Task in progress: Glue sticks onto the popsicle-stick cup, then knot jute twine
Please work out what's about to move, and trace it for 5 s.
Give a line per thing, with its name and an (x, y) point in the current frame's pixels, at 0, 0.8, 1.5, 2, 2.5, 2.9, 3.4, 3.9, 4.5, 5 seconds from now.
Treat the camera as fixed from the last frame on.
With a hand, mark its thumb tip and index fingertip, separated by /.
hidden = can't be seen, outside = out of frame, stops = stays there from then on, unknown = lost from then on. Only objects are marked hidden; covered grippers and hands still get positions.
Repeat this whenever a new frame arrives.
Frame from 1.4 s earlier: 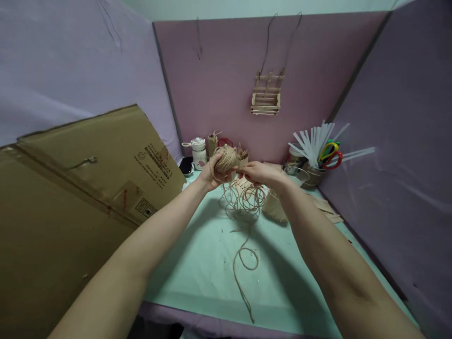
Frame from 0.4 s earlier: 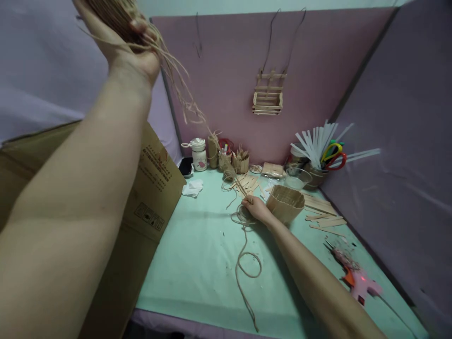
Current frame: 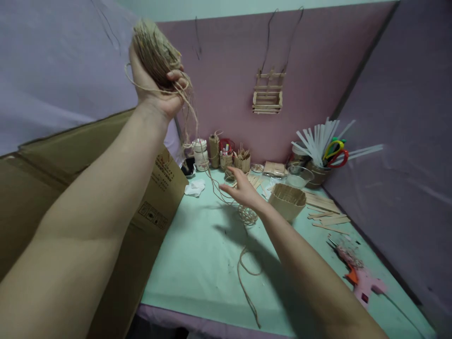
large ball of jute twine: (157, 53) (136, 30) (223, 164) (214, 179) (207, 190) stops
long strand of jute twine: (246, 215) (247, 211) (247, 206) (245, 217) (253, 214) (247, 211) (244, 196) (385, 214) (345, 201) (257, 179)
left hand: (129, 39)/(166, 44) outside/(147, 18) (222, 151)/(229, 158) unknown
right hand: (220, 185)/(226, 168) (238, 196)/(238, 202) (238, 188)/(239, 195) (246, 203)/(246, 209) (247, 194)/(250, 199) (242, 197)/(243, 201) (273, 218)/(273, 226) outside (423, 164)/(397, 177) (341, 214)/(340, 214)

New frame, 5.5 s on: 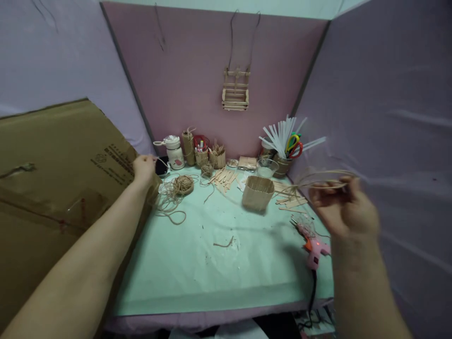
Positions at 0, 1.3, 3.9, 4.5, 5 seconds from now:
long strand of jute twine: (300, 184) (229, 220) (209, 204) (205, 205) (200, 202)
small looped bundle of jute twine: hidden (235, 211) (246, 92) (219, 162) (202, 168)
right hand: (358, 175)/(351, 183) (235, 226)/(240, 229) (250, 83)/(249, 84) (220, 160)/(226, 164) (197, 170)/(202, 176)

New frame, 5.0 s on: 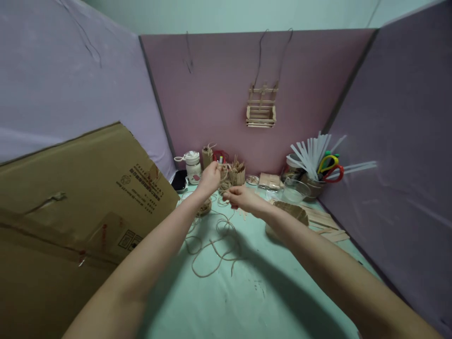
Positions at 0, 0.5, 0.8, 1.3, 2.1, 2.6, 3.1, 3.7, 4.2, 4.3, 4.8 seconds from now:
long strand of jute twine: (221, 231) (214, 224) (220, 230) (219, 223) (206, 219) (206, 231) (224, 238) (223, 244) (218, 245) (218, 245) (215, 240)
small looped bundle of jute twine: (225, 193) (220, 180) (214, 182) (232, 162) (206, 148) stops
short scrap of jute twine: (222, 257) (222, 257) (222, 257) (222, 257) (222, 257) (222, 257) (236, 258) hidden hidden hidden hidden
left hand: (223, 169)/(224, 171) (222, 189)/(217, 189) (219, 178)/(216, 176) (218, 172)/(216, 171) (189, 178)/(186, 178) (191, 202)/(189, 201) (219, 244)/(217, 243) (216, 229)/(213, 230) (202, 232)/(200, 233) (196, 235)/(194, 238) (194, 226)/(194, 230)
right hand: (219, 195)/(224, 201) (219, 180)/(219, 178) (215, 183)/(211, 186) (235, 161)/(233, 162) (205, 153)/(207, 150) (203, 138)/(202, 139) (245, 241)/(241, 243) (276, 285)/(276, 295) unknown

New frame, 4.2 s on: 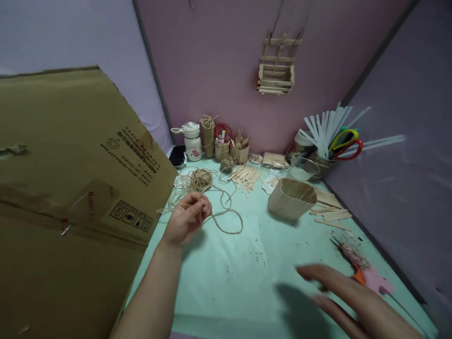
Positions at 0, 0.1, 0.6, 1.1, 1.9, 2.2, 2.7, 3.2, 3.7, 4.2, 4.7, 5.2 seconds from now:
long strand of jute twine: (222, 217) (222, 216) (216, 213) (247, 209) (245, 211) (247, 212) (247, 212) (246, 213) (245, 214) (246, 213) (244, 215) (250, 217)
left hand: (204, 202)/(201, 204) (197, 205)/(194, 208) (195, 196)/(194, 201) (235, 198)/(238, 187) (241, 206)/(240, 208) (247, 211)/(247, 213) (251, 213)/(249, 211) (250, 212)/(246, 214) (249, 213)/(248, 215) (250, 212)/(246, 214) (248, 210)/(243, 211) (253, 219)/(249, 220)

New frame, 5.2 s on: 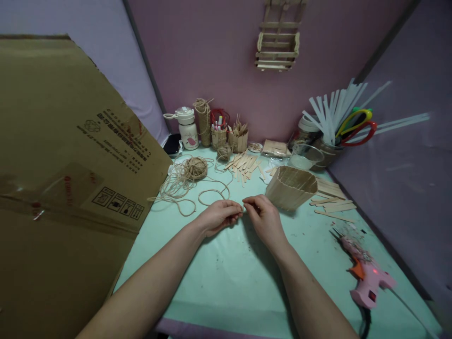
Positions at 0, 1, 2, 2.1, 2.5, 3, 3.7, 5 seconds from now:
left hand: (245, 209)/(242, 210) (243, 207)/(240, 207) (243, 208)/(240, 208) (244, 209)/(240, 208) (241, 206)/(235, 197) (241, 205)/(236, 196) (242, 202)/(234, 191) (240, 201)/(232, 195)
right hand: (247, 203)/(242, 203) (245, 205)/(243, 208) (243, 205)/(249, 195) (244, 205)/(251, 194) (244, 205)/(243, 206) (245, 205)/(244, 211) (247, 203)/(245, 207) (243, 202)/(242, 206)

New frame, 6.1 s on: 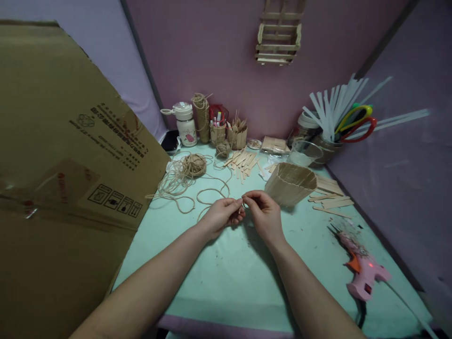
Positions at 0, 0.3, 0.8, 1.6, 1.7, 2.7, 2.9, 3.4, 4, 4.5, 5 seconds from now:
left hand: (246, 198)/(244, 210) (242, 197)/(243, 200) (243, 197)/(243, 202) (246, 206)/(247, 208) (246, 206)/(247, 208) (241, 203)/(245, 207) (241, 204)/(246, 208) (241, 198)/(244, 204) (241, 201)/(244, 203) (242, 198)/(242, 205) (244, 206)/(241, 210)

